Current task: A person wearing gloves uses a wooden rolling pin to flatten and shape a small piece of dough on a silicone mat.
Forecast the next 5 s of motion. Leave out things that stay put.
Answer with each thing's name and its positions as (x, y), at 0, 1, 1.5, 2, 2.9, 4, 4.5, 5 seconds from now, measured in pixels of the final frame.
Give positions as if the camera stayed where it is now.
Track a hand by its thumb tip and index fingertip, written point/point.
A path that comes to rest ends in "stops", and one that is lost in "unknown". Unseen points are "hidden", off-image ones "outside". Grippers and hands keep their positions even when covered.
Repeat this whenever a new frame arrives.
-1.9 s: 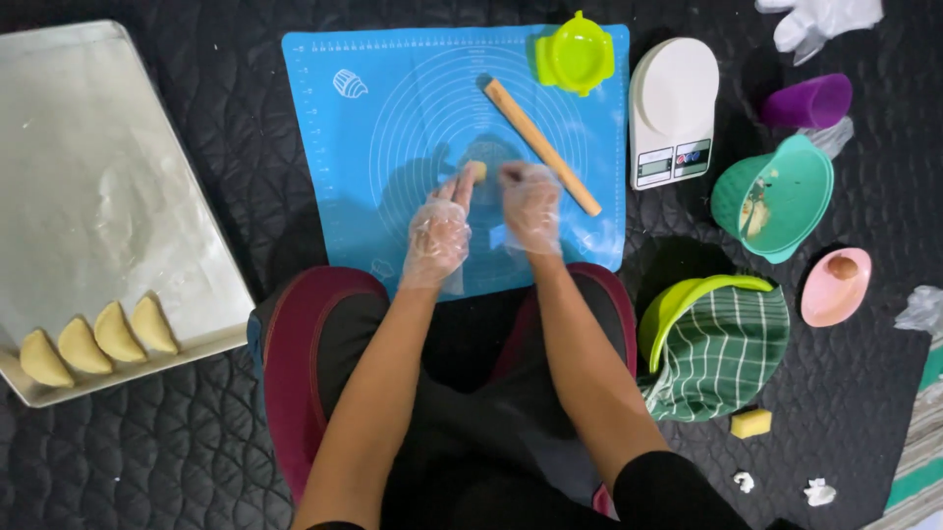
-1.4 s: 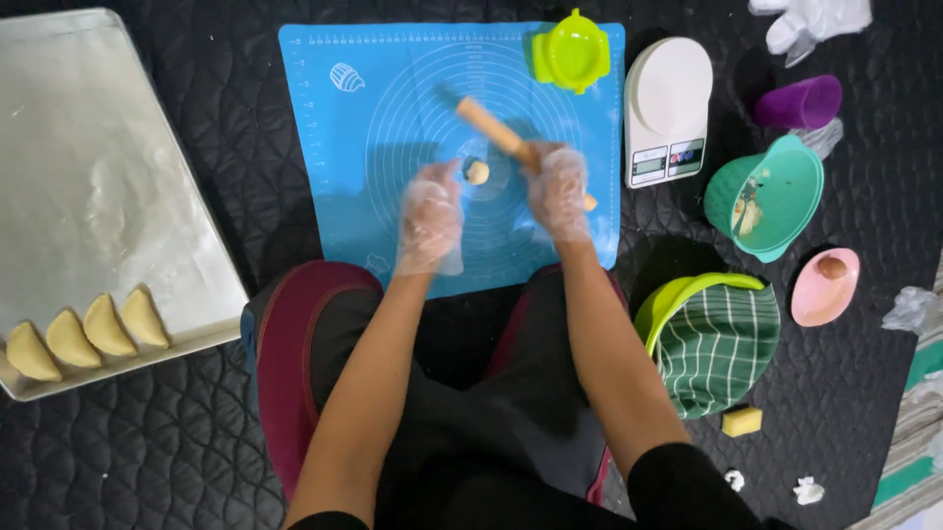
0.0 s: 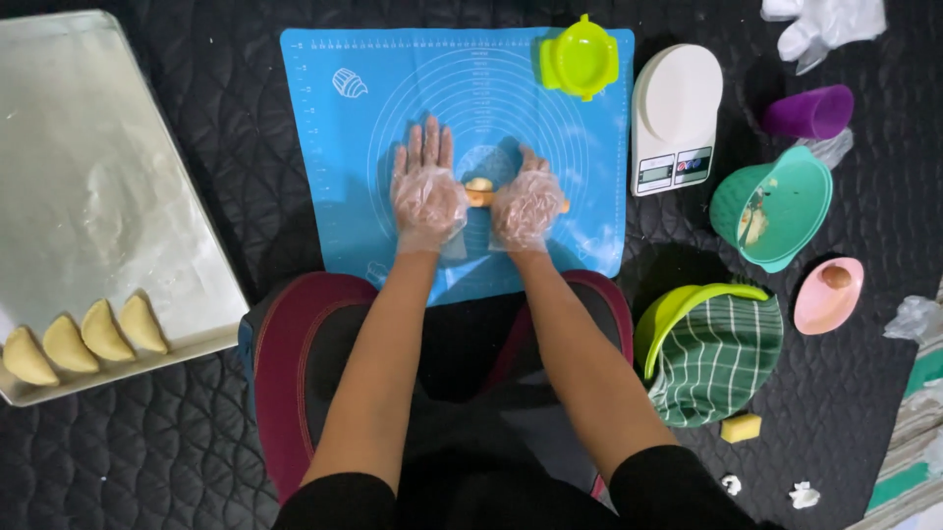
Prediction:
wooden rolling pin: (486, 199) (491, 163) (489, 178) (483, 195) (485, 175) (480, 161) (478, 153) (478, 143)
left hand: (457, 175)/(445, 125) (454, 120)/(450, 63) (455, 150)/(443, 101) (455, 186)/(441, 128) (461, 150)/(448, 89) (471, 232)/(481, 199) (473, 232)/(483, 192) (471, 232)/(482, 188)
right hand: (513, 183)/(523, 144) (516, 143)/(521, 104) (512, 159)/(523, 112) (511, 184)/(517, 134) (506, 151)/(526, 96) (480, 141)/(511, 76) (470, 140)/(506, 63) (506, 115)/(506, 50)

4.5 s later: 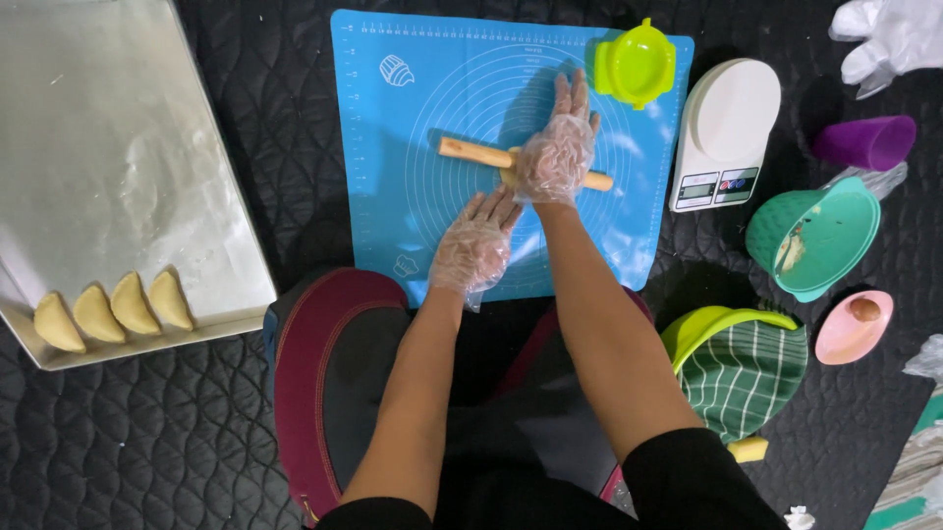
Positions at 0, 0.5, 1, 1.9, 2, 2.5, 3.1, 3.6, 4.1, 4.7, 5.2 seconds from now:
wooden rolling pin: (526, 163) (527, 153) (529, 141) (520, 175) (518, 175) (522, 155) (527, 146) (529, 139) (532, 127) (523, 165) (521, 184)
left hand: (508, 240)/(522, 200) (506, 239)/(523, 196) (505, 241)/(523, 197) (508, 243)/(514, 210) (510, 239)/(518, 202) (507, 238)/(521, 201) (509, 244)/(525, 199) (506, 242)/(524, 198) (505, 237)/(524, 196) (507, 235)/(521, 202) (499, 242)/(510, 218)
right hand: (517, 148)/(564, 73) (557, 125)/(565, 59) (572, 65)/(548, 50) (534, 145)/(564, 106) (535, 129)/(568, 99) (542, 103)/(573, 66) (547, 88)/(572, 47) (543, 78)/(566, 36) (540, 62)/(558, 18) (525, 126)/(556, 89) (529, 197)/(543, 171)

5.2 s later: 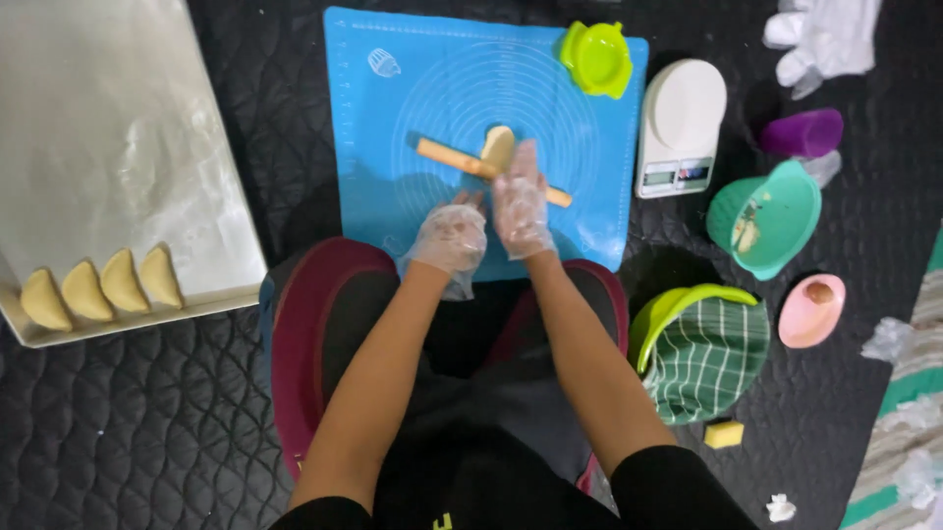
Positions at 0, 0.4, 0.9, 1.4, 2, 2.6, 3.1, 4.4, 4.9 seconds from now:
wooden rolling pin: (494, 172) (493, 183) (490, 197) (480, 258) (560, 220) (510, 178) (498, 181) (493, 160) (494, 146)
small piece of pale dough: (498, 150) (498, 150) (495, 153) (497, 163) (491, 171) stops
left hand: (475, 235)/(486, 212) (451, 205)/(442, 209) (482, 151)/(477, 136) (496, 154)/(497, 149) (455, 193)/(450, 182) (496, 236)/(496, 197) (495, 230)/(493, 199) (495, 222)/(490, 185) (493, 219)/(489, 179)
right hand: (501, 184)/(513, 160) (486, 203)/(500, 159) (499, 243)/(489, 192) (488, 251)/(483, 239) (564, 227)/(573, 207) (504, 187)/(506, 171) (495, 130)/(513, 107) (470, 117)/(493, 76) (465, 109)/(481, 66)

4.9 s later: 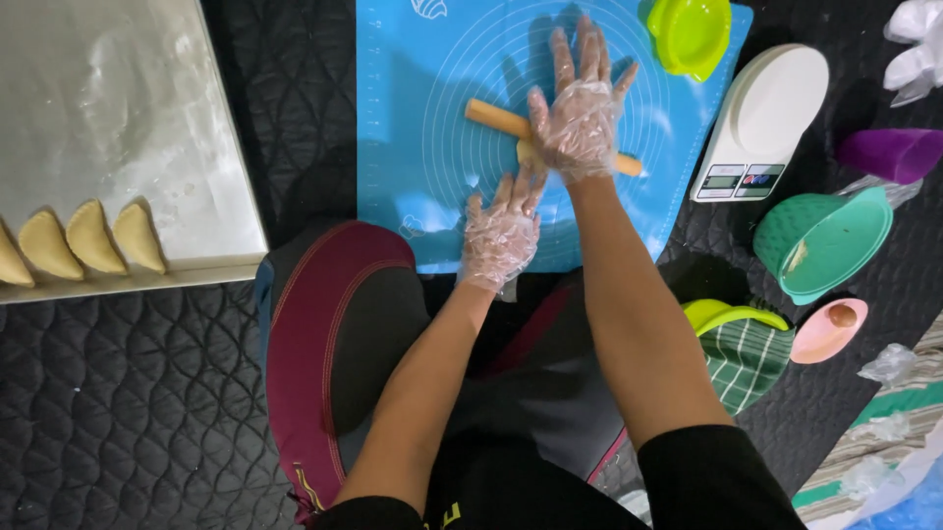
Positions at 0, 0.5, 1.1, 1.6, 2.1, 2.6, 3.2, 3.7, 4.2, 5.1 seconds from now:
wooden rolling pin: (554, 137) (553, 135) (541, 161) (545, 144) (550, 132) (555, 125) (563, 105) (554, 121) (540, 144) (556, 127)
right hand: (530, 88)/(557, 30) (561, 62)/(591, 11) (544, 115)/(579, 72) (531, 98)/(569, 46) (529, 88)/(565, 35) (535, 77)/(571, 22) (544, 56)/outside (556, 89)/(586, 36) (566, 90)/(627, 56) (554, 77)/(582, 26)

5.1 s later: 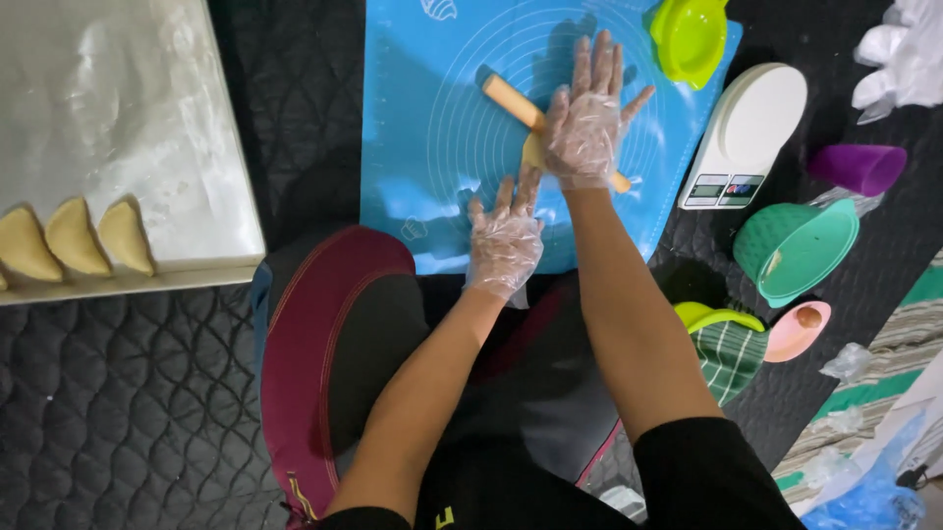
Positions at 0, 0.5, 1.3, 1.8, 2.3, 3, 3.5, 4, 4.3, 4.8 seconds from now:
wooden rolling pin: (557, 134) (560, 124) (567, 116) (575, 104) (582, 99) (583, 106) (607, 124) (682, 154) (696, 156) (594, 147)
small piece of pale dough: (539, 149) (539, 149) (539, 149) (539, 149) (539, 149) (539, 149) (570, 149) (575, 142) (591, 167) (566, 153)
left hand: (539, 221)/(535, 171) (542, 219)/(536, 173) (544, 217)/(534, 173) (541, 217)/(535, 172) (539, 221)/(535, 171) (527, 230)/(536, 175) (532, 156)/(529, 131) (555, 117)/(548, 136) (585, 158)/(578, 151) (559, 215)/(566, 177)
right hand: (557, 86)/(585, 37) (569, 74)/(595, 25) (566, 68)/(588, 17) (572, 56)/(593, 4) (578, 55)/(596, 1) (605, 83)/(648, 44) (612, 146)/(615, 129) (664, 182)/(649, 176) (677, 180)/(664, 174) (601, 170)/(607, 149)

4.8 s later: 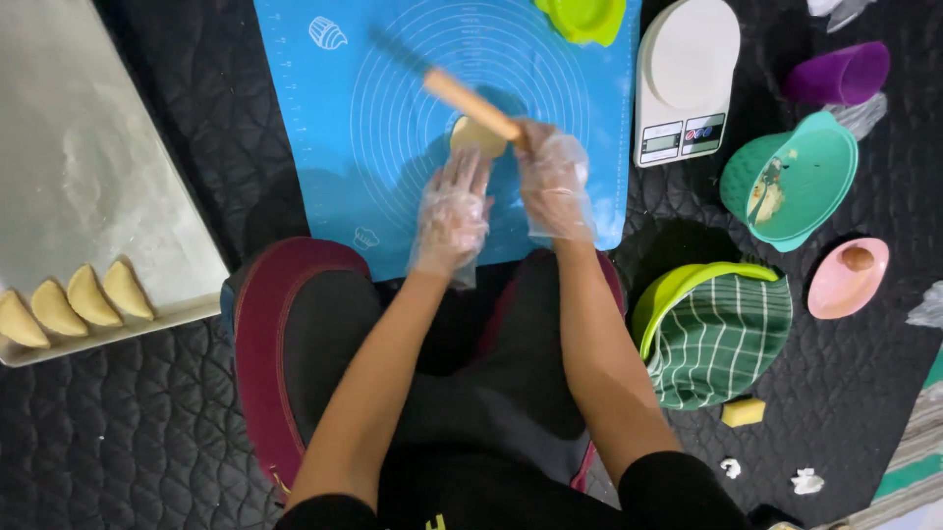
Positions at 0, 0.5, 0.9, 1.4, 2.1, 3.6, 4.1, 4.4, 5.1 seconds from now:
wooden rolling pin: (505, 127) (470, 145) (472, 136) (472, 121) (472, 109) (476, 87) (462, 121) (469, 118) (481, 90)
left hand: (495, 200)/(490, 162) (480, 205)/(482, 174) (471, 199)/(478, 162) (474, 205)/(485, 168) stops
right hand: (521, 146)/(518, 125) (479, 112)/(486, 115) (486, 100)/(495, 65) (484, 89)/(494, 49) (488, 86)/(492, 37) (496, 64)/(494, 29) (504, 114)/(503, 73) (506, 78)/(517, 52) (512, 60)/(512, 12)

